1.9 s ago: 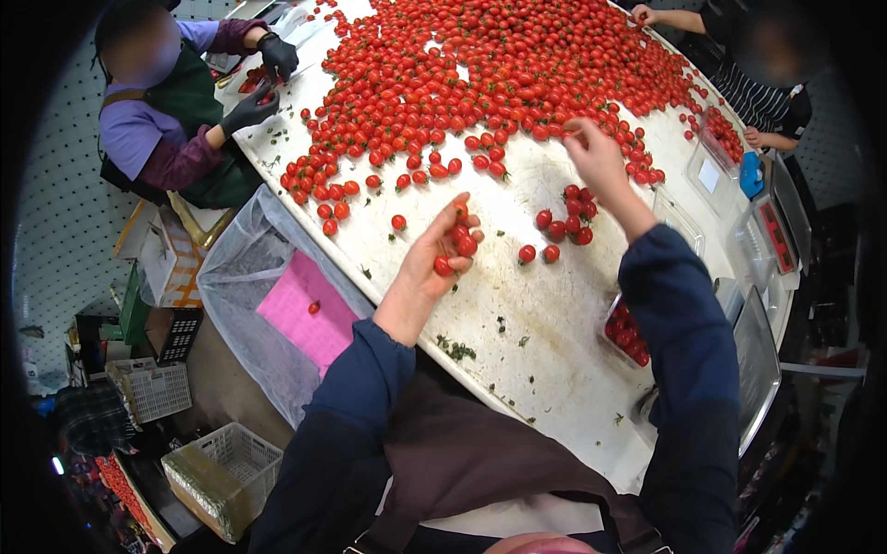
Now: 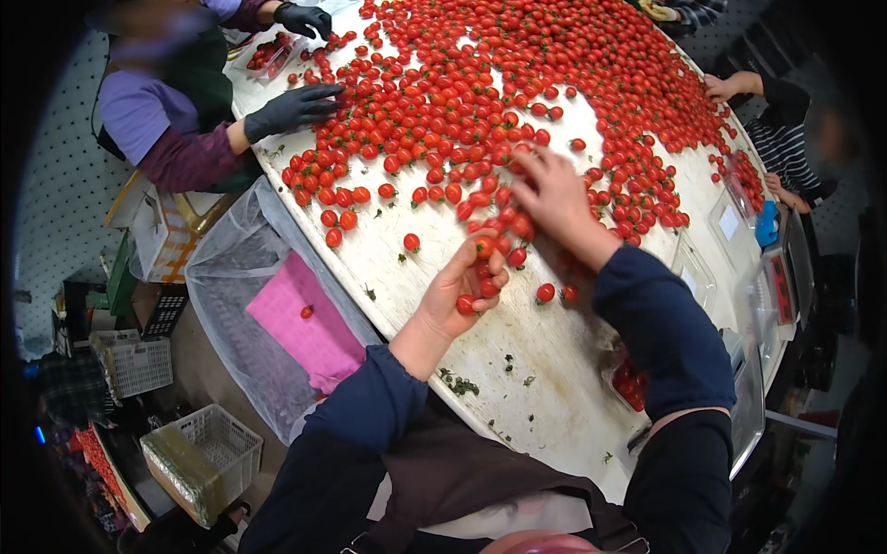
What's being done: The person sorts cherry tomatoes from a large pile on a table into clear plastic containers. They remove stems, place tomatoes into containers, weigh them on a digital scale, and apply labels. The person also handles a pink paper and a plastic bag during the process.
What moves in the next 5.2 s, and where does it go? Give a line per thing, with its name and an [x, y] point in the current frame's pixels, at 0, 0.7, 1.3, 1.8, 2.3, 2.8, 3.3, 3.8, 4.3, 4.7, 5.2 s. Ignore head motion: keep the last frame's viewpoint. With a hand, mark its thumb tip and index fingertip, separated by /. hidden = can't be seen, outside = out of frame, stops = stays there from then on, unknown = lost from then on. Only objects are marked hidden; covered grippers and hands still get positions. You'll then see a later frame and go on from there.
handful of cherry tomatoes: [480, 277] [436, 317] [469, 439] [435, 439] [459, 452] [461, 446] [482, 441] [471, 439] [468, 410] [508, 395] [463, 400]
handful of cherry tomatoes: hidden hidden hidden hidden hidden [523, 348] [550, 410] [556, 373] [560, 342] [555, 403] [499, 411]
left hand: [467, 239]/[492, 232] [417, 271]/[454, 263] [456, 411]/[488, 398] [426, 412]/[455, 414] [463, 428]/[479, 422] [474, 421]/[481, 417] [499, 415]/[500, 414] [485, 408]/[488, 409] [489, 412]/[486, 405] [511, 394]/[515, 380] [466, 386]/[484, 352]
right hand: [518, 183]/[519, 153] [575, 174]/[586, 149] [519, 284]/[528, 249] [601, 429]/[603, 418] [573, 424]/[581, 416] [520, 358]/[527, 346] [560, 393]/[535, 385] [559, 396]/[554, 377] [549, 349]/[568, 337] [550, 381]/[549, 378] [496, 418]/[503, 406]

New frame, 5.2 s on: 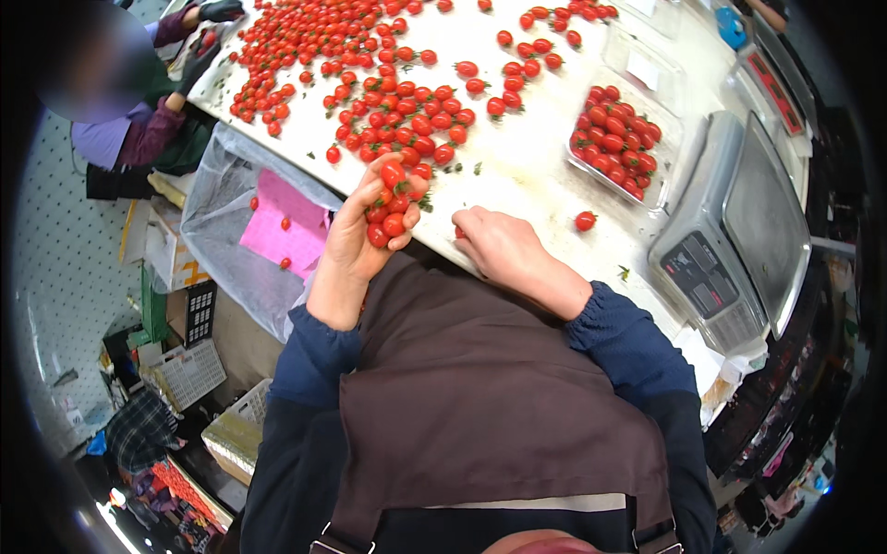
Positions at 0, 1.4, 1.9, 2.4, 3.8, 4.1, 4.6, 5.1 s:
handful of cherry tomatoes: hidden [421, 193] [405, 165] [360, 150] [530, 148] [623, 128] hidden hidden
handful of cherry tomatoes: hidden hidden [455, 143] [466, 119] [667, 155] [659, 140] hidden hidden
left hand: [379, 181]/[399, 153] [431, 200]/[425, 176] [410, 191]/[425, 167] [376, 150]/[369, 133] [547, 103]/[549, 121] [634, 105]/[629, 103] [462, 203]/[445, 157] [423, 165]/[414, 149]
right hand: [462, 240]/[465, 225] [506, 150]/[504, 149] [456, 152]/[461, 136] [451, 122]/[458, 114] [677, 129]/[666, 123] [676, 129]/[670, 118] [503, 176]/[511, 142] [458, 146]/[457, 127]

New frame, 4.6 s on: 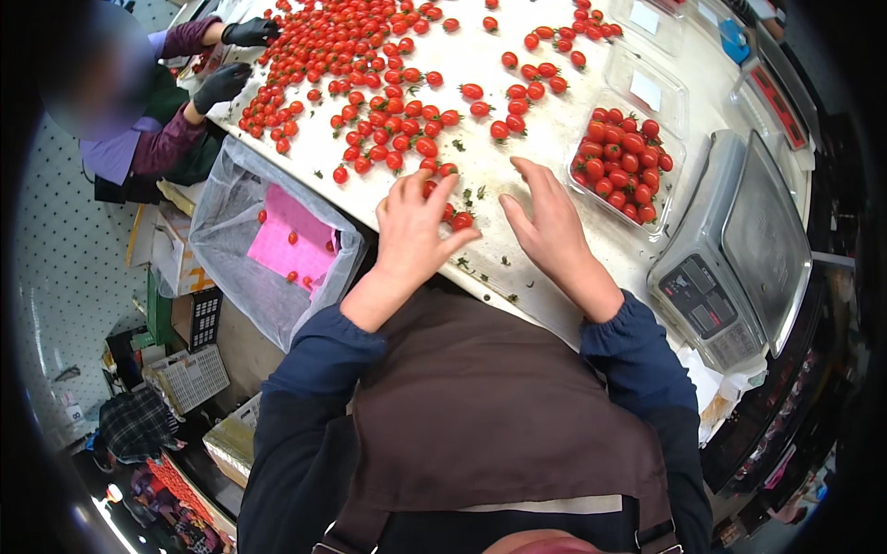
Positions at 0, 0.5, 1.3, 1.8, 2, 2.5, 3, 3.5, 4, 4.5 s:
handful of cherry tomatoes: hidden [423, 180] [359, 159] [377, 161] [337, 169] [346, 179] [423, 175] [633, 138] hidden hidden
handful of cherry tomatoes: hidden hidden [443, 134] [454, 154] [458, 163] [413, 155] [577, 183] [647, 159] hidden hidden
left hand: [468, 226]/[453, 181] [431, 188]/[422, 172] [376, 168]/[358, 146] [386, 170]/[381, 152] [322, 144]/[345, 139] [336, 163]/[346, 145] [422, 144]/[440, 140] [633, 142]/[638, 119] [631, 175]/[648, 150] [544, 117]/[547, 101]
right hand: [509, 202]/[518, 168] [465, 169]/[465, 151] [440, 147]/[440, 125] [436, 127]/[428, 127] [438, 140]/[438, 137] [423, 162]/[422, 148] [581, 145]/[561, 137] [651, 166]/[656, 145] [651, 211]/[659, 192] [621, 180]/[631, 156]

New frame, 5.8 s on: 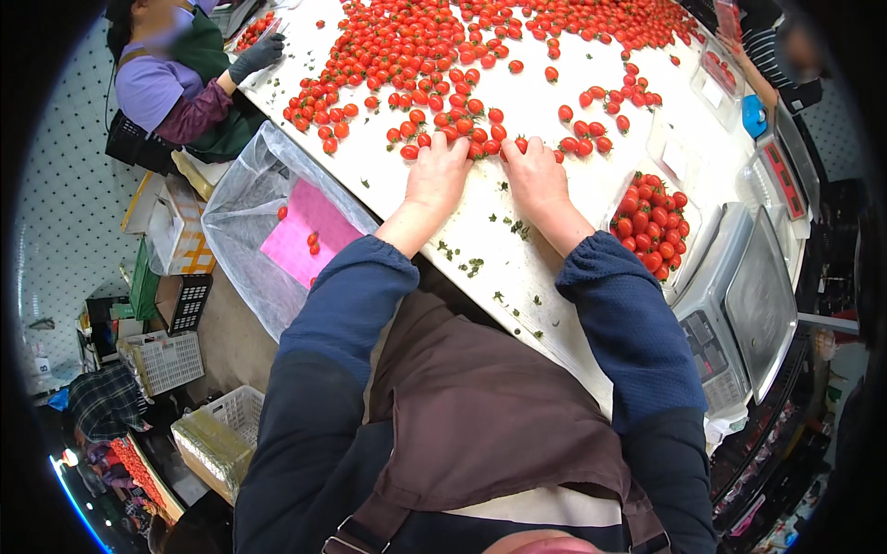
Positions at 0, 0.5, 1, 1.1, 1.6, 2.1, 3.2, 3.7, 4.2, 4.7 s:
clear plastic clamshell container of tomatoes: [650, 226] [650, 226] [650, 226] [650, 226] [650, 226] [650, 226] [650, 226] [640, 218] [563, 235] [505, 222]
handful of cherry tomatoes: [443, 140] [486, 227] [490, 162] [490, 151] hidden hidden hidden hidden hidden hidden
handful of cherry tomatoes: [524, 147] [543, 215] [607, 278] [635, 286] hidden hidden hidden hidden hidden hidden
left hand: [469, 162]/[460, 143] [490, 185]/[501, 186] [492, 157]/[484, 155] [497, 156]/[492, 151] [654, 231]/[669, 208] [627, 189]/[629, 171] [620, 224]/[627, 207] [594, 195]/[586, 185] [493, 219]/[486, 225] [431, 228]/[422, 227]
right hand: [516, 163]/[511, 149] [550, 179]/[527, 185] [621, 244]/[601, 240] [654, 253]/[631, 248] [664, 226]/[673, 209] [686, 262]/[694, 241] [666, 312]/[670, 300] [664, 312]/[666, 301] [685, 326]/[682, 317] [776, 189]/[776, 184]

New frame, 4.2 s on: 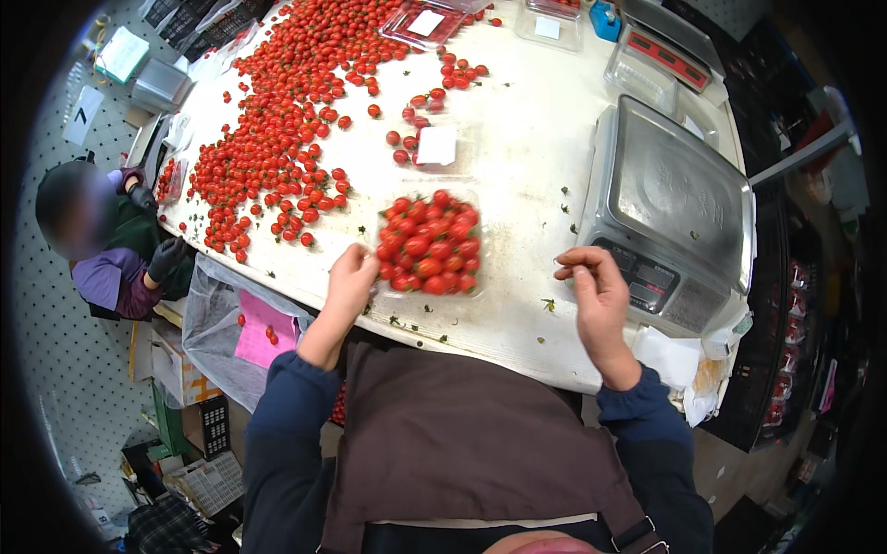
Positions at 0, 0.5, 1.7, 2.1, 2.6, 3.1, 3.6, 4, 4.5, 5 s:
clear plastic clamshell container of tomatoes: [430, 244] [370, 261] [368, 264] [372, 259] [357, 254] stops
empty clear plastic clamshell container: [643, 80] [638, 76] [569, 65] [501, 255] stops
white paper liner sheet: hidden hidden hidden hidden [658, 355] [652, 353] [670, 343] [544, 302] [480, 261] [478, 253]
white paper liner sheet: hidden hidden hidden hidden hidden hidden [666, 342] [548, 306] [526, 253] [519, 259]
left hand: [371, 259]/[370, 267] [327, 289]/[322, 291] [320, 246]/[327, 242] [334, 232]/[339, 223] [285, 230]/[277, 214] [474, 289]/[481, 271] [511, 310]/[519, 298] [538, 307]/[535, 300] [466, 226]/[462, 220] [473, 280]/[489, 243]
right hand: [579, 265]/[569, 258] [653, 71]/[653, 67] [618, 105]/[604, 96] [559, 266]/[544, 263] [706, 298]/[706, 292] [657, 359]/[661, 355] [668, 352]/[673, 350] [560, 311]/[567, 306] [526, 282]/[517, 277] [520, 285]/[522, 268]

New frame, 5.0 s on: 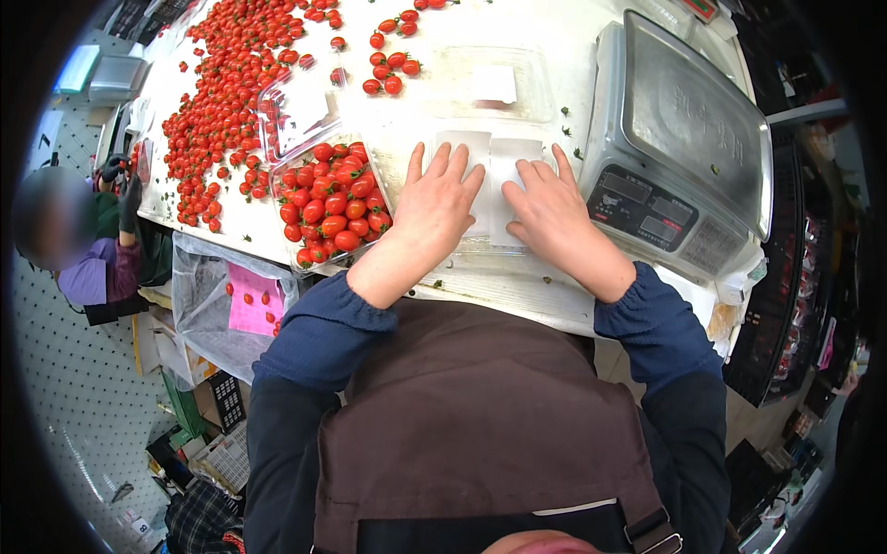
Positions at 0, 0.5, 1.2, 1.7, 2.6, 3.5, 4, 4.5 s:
clear plastic clamshell container of tomatoes: [330, 202] [330, 202] [350, 196] [335, 201] [455, 239] [505, 164] [547, 127] [488, 159]
empty clear plastic clamshell container: [489, 194] [489, 194] [489, 194] [489, 194] hidden hidden [491, 212] [405, 243]
white paper liner sheet: [466, 183] [442, 213] stops
left hand: [464, 215]/[479, 170] [379, 219]/[370, 199] [297, 226]/[306, 237] [267, 238]/[281, 242] [431, 183]/[435, 152] [285, 261]/[278, 241] [433, 195]/[415, 169] [349, 206]/[327, 177]
right hand: [518, 217]/[519, 198] [475, 203]/[477, 173] [376, 142]/[380, 133] [371, 102]/[365, 114] [536, 144]/[493, 147] [609, 98]/[561, 96] [664, 80]/[616, 71] [583, 85]/[541, 87]

